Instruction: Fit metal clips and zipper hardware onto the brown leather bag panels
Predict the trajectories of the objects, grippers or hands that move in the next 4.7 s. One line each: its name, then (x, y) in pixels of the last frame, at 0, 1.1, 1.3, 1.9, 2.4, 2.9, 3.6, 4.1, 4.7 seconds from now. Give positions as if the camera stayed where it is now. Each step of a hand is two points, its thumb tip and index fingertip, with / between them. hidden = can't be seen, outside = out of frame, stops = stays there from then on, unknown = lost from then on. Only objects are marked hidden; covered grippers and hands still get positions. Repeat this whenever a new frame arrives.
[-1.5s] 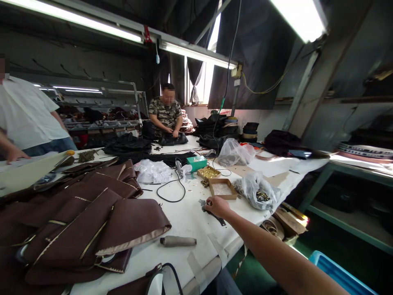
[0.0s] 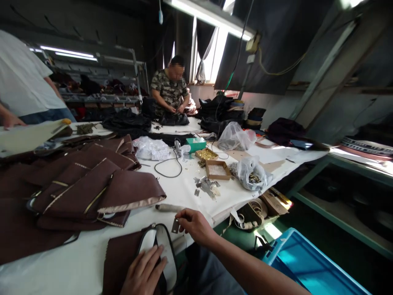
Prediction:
brown leather zippered bag panel: (132, 258) (129, 259) (129, 259) (129, 258) (129, 256) (127, 255) (126, 259) (128, 259) outside
small metal backing plate: (176, 225) (162, 250) (162, 249) (163, 252) (163, 251) (164, 254) (163, 254) (163, 254) (171, 270)
tape-wrapped metal hand tool: (170, 208) (170, 208) (170, 208) (165, 204) (172, 214) (166, 227) (165, 243) (189, 246) (189, 242)
right hand: (179, 217)/(177, 216) (167, 244)/(160, 246) (166, 244)/(159, 247) (161, 215)/(162, 205) (170, 196)/(165, 200) (152, 221)/(159, 230) (148, 238)/(159, 249) (168, 248)/(179, 256) (189, 262)/(181, 268)

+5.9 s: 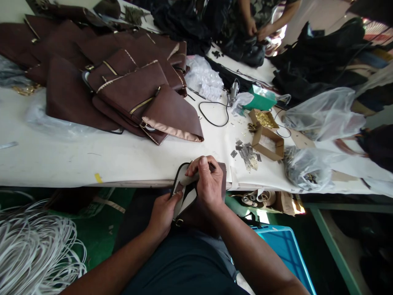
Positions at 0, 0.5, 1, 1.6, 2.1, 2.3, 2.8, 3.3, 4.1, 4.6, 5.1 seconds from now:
brown leather zippered bag panel: (196, 201) (197, 200) (202, 196) (187, 203) (204, 196) (211, 193) (203, 194) (203, 191) (198, 191) (198, 192) (196, 194)
small metal backing plate: (179, 189) hidden hidden (169, 188) (191, 178) (200, 173) (196, 180) stops
tape-wrapped metal hand tool: (196, 174) (195, 178) (192, 184) (206, 145) (213, 150) stops
curly strip of adhesive tape: hidden hidden hidden hidden (266, 206) (271, 213) (275, 219) (276, 215) (274, 217) (276, 219) (349, 254)
left hand: (184, 193)/(184, 197) (188, 191)/(185, 198) (192, 197)/(186, 198) (182, 201)/(173, 196) unknown
right hand: (201, 156)/(197, 170) (190, 167)/(190, 178) (188, 186)/(187, 192) (210, 153)/(218, 139) (275, 196)/(268, 198) (280, 197)/(271, 199) (276, 197)/(269, 202) (275, 197)/(271, 204) (274, 196)/(266, 202) (275, 197)/(265, 201) (268, 197)/(249, 202)

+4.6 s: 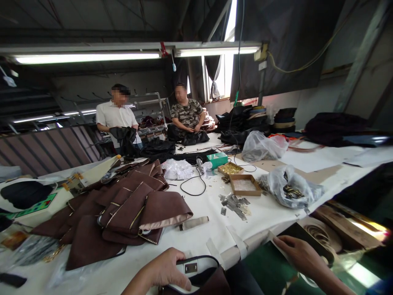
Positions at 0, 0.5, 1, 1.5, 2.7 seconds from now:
brown leather zippered bag panel: (200, 279) (198, 283) outside outside (194, 284)
small metal backing plate: (191, 267) (191, 269) (190, 272) (189, 275) hidden
curly strip of adhesive tape: (295, 266) (308, 262) (273, 269) (268, 261) (287, 265)
left hand: (188, 292)/(189, 275) (188, 293)/(189, 273) (186, 288)/(190, 284) (186, 285)/(191, 281) (192, 281)/(191, 283)
right hand: (270, 238)/(273, 248) (228, 245)/(232, 259) (198, 276)/(200, 284) (195, 275)/(197, 278) (203, 273)/(204, 275)

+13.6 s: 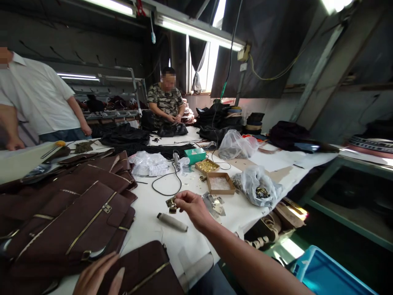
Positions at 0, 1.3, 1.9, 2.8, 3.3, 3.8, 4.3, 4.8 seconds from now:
brown leather zippered bag panel: (141, 270) outside outside outside outside outside outside outside
gold metal clasp: (172, 203) outside (140, 292) outside outside outside (138, 294) outside
left hand: (119, 265)/(119, 253) (125, 294)/(118, 289) outside unknown
right hand: (173, 198)/(174, 199) outside/(143, 289) outside outside unknown

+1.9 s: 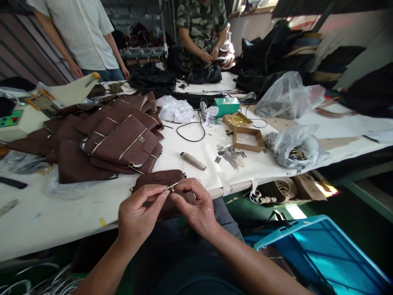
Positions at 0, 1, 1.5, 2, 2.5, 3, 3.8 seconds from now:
brown leather zippered bag panel: (161, 190) (161, 190) (161, 190) (161, 190) (147, 197) (148, 205) (151, 229)
gold metal clasp: (171, 188) (177, 204) (176, 197) (176, 192) (168, 193) (168, 194) (165, 201)
right hand: (173, 194)/(175, 192) (172, 219)/(178, 214) unknown

